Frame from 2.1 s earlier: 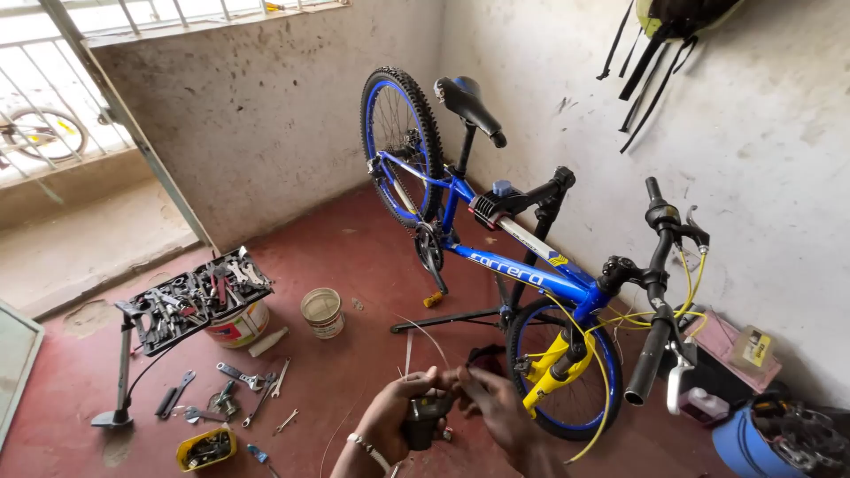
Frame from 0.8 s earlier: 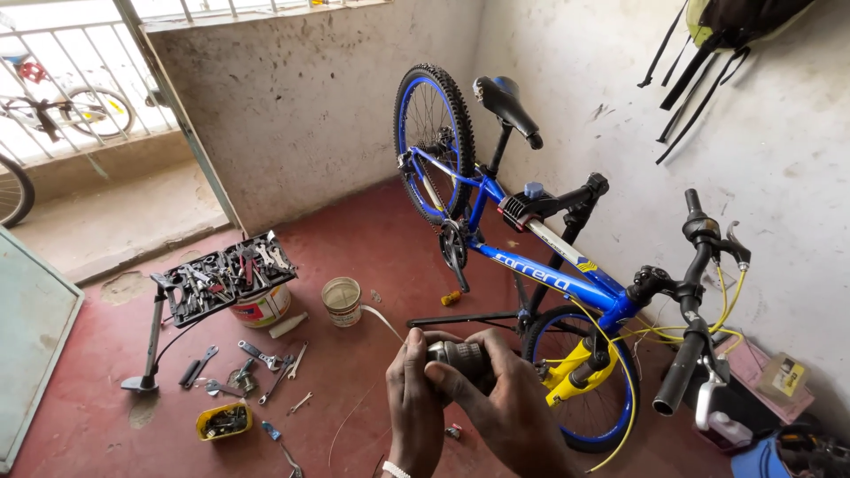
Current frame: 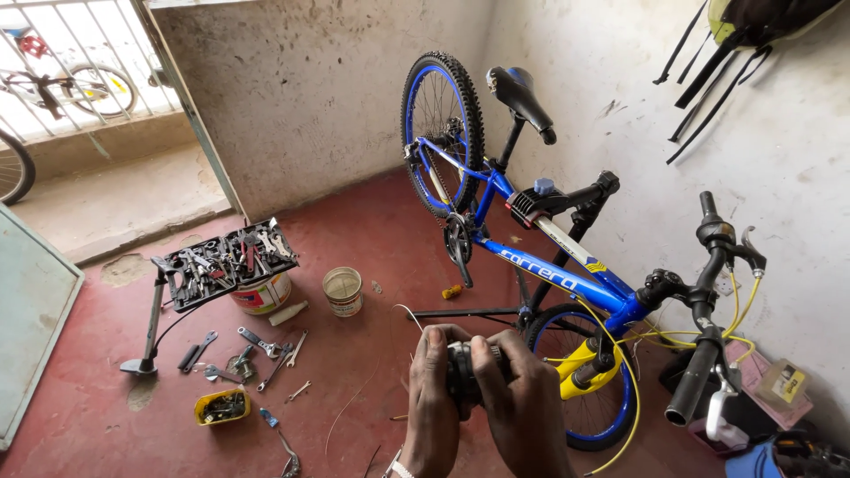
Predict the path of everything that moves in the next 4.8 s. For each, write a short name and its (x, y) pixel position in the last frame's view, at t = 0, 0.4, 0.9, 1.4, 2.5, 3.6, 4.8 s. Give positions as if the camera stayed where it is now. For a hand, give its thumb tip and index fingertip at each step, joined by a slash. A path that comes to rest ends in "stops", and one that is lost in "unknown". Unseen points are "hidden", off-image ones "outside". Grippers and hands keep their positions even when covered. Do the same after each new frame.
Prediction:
black twist-grip gear shifter with cable: (471, 373) (482, 370) (465, 382) (471, 374) (478, 365) (503, 372) (490, 378)
left hand: (429, 334)/(468, 351) (440, 329)/(458, 339) (427, 329)/(461, 341) (438, 320)/(482, 342) (438, 325)/(475, 337) (529, 382)/(495, 361) (457, 348)/(475, 373)
right hand: (479, 350)/(477, 366) (463, 409)/(465, 341) (450, 435)/(478, 358) (444, 431)/(496, 381) (464, 407)/(488, 339) (531, 348)/(518, 366) (528, 329)/(523, 374)

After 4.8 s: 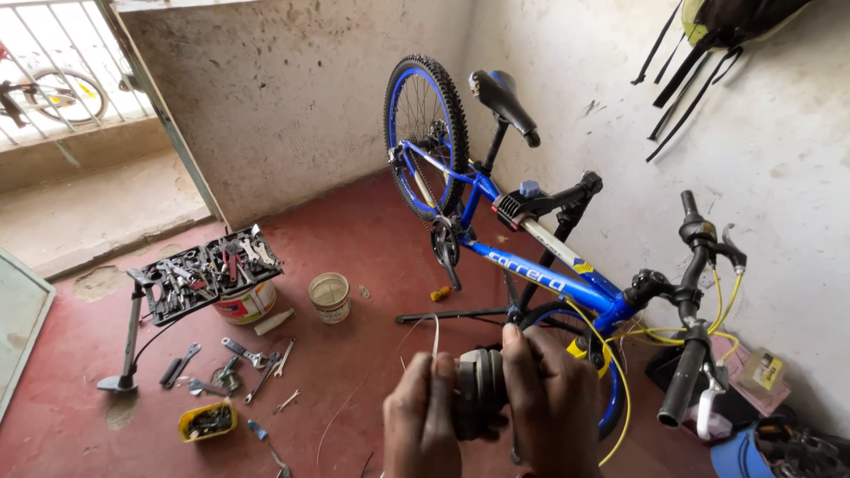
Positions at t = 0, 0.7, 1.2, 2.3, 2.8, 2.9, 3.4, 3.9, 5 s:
black twist-grip gear shifter with cable: (479, 388) (480, 343) (448, 340) (467, 360) (495, 364) (500, 366) (518, 373) (474, 368) (500, 423)
left hand: (446, 359)/(464, 383) (451, 322)/(482, 325) (403, 309)/(478, 317) (457, 376)/(472, 323) (492, 373)/(502, 356) (495, 375)/(511, 350) (525, 411)/(525, 342) (436, 346)/(475, 324) (482, 401)/(497, 392)
right hand: (516, 337)/(512, 382) (518, 292)/(508, 351) (462, 388)/(475, 357) (505, 412)/(515, 363) (513, 398)/(514, 350) (519, 394)/(518, 354) (546, 393)/(535, 359) (510, 386)/(541, 365) (517, 386)/(497, 412)

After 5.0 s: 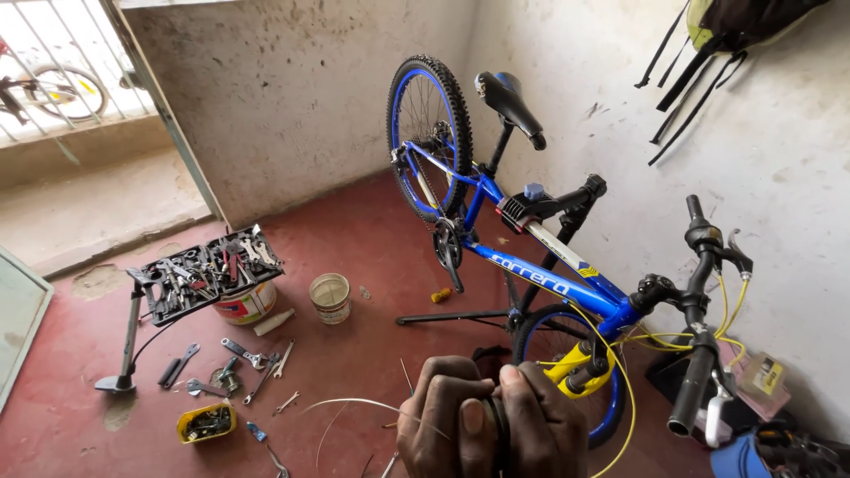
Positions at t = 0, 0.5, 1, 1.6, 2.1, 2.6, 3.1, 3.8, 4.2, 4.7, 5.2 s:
black twist-grip gear shifter with cable: (494, 422) (493, 420) (490, 406) (536, 369) (503, 336) (474, 344) (463, 351) (463, 356) (466, 357) (482, 355) (477, 368)
left hand: (476, 402)/(492, 392) (473, 396)/(491, 383) (464, 380)/(492, 378) (487, 359)/(524, 345) (477, 361)/(480, 307) (424, 321)/(481, 308) (422, 319)/(499, 318) (433, 324)/(503, 336) (442, 328)/(487, 340) (442, 339)/(471, 308) (432, 342)/(481, 332)
right hand: (511, 383)/(491, 411) (515, 372)/(489, 397) (521, 355)/(488, 385) (580, 301)/(530, 358) (526, 350)/(513, 311) (495, 359)/(480, 336) (473, 387)/(483, 333) (468, 398)/(489, 360) (464, 401)/(495, 361) (460, 393)/(515, 353) (458, 401)/(501, 376)

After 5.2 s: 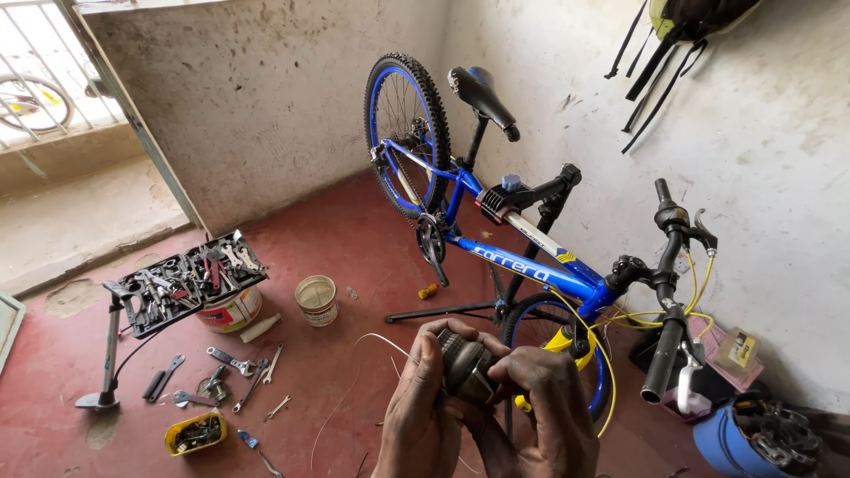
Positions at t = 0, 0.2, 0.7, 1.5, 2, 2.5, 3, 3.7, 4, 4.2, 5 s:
black twist-grip gear shifter with cable: (466, 366) (450, 377) (303, 393) outside outside outside outside outside outside outside outside
left hand: (420, 342)/(469, 330) (414, 343)/(456, 338) (251, 354)/(309, 355) outside/(354, 471) (344, 469)/outside (329, 470)/outside outside outside outside outside (405, 471)/(417, 463)
right hand: (449, 399)/(489, 373) (441, 412)/(477, 377) (536, 397)/(530, 395) outside outside outside outside outside outside outside outside

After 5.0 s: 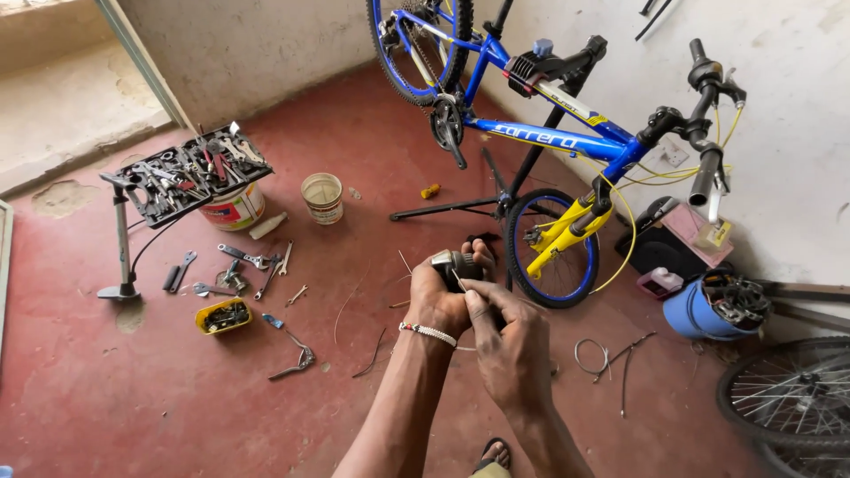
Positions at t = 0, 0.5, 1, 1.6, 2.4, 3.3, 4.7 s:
black twist-grip gear shifter with cable: (456, 270) (457, 270) (461, 275) (465, 284) (480, 287) (486, 288) (489, 285)
small red-handled screwdriver: (464, 289) (466, 293) (472, 295) (479, 303) (495, 307) (492, 309) (504, 317)
left hand: (446, 253)/(457, 246) (452, 245)/(461, 250) (454, 250)/(462, 254) (460, 262)/(470, 267) (462, 257)/(489, 267) (470, 252)/(497, 266) (477, 253)/(491, 262)
right hand: (472, 298)/(461, 284) (474, 305)/(469, 292) (476, 304)/(469, 293) (480, 311)/(475, 308) (499, 321)/(479, 320) (502, 329)/(489, 322) (502, 325)/(488, 311)

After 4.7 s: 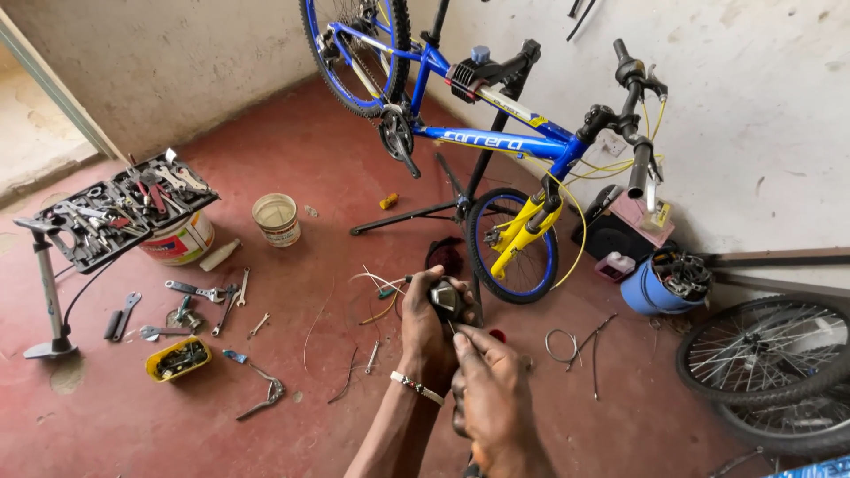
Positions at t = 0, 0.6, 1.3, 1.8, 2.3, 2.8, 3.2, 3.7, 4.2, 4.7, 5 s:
black twist-grip gear shifter with cable: (446, 300) (464, 298) (456, 307) (459, 312) (453, 300) (488, 311) (481, 307) (475, 307) (476, 315) (462, 306) (468, 310)
small red-handled screwdriver: (456, 335) (471, 323) (465, 331) (480, 321) (497, 311) (505, 323) (512, 332) (522, 346) (519, 323) (539, 316) (522, 333)
left hand: (431, 270)/(445, 278) (444, 267)/(469, 277) (446, 277)/(454, 280) (442, 277)/(464, 298) (421, 269)/(461, 280) (446, 263)/(484, 298) (432, 268)/(488, 292) (439, 280)/(491, 311) (430, 281)/(480, 298) (421, 269)/(458, 275) (442, 285)/(480, 273)
right hand: (462, 339)/(447, 326) (470, 352)/(469, 320) (472, 342)/(468, 332) (467, 337)/(459, 333) (500, 317)/(477, 337) (482, 320)/(490, 285) (487, 330)/(496, 290) (472, 337)/(491, 324) (487, 314)/(489, 315) (503, 305)/(503, 303) (484, 320)/(488, 308)

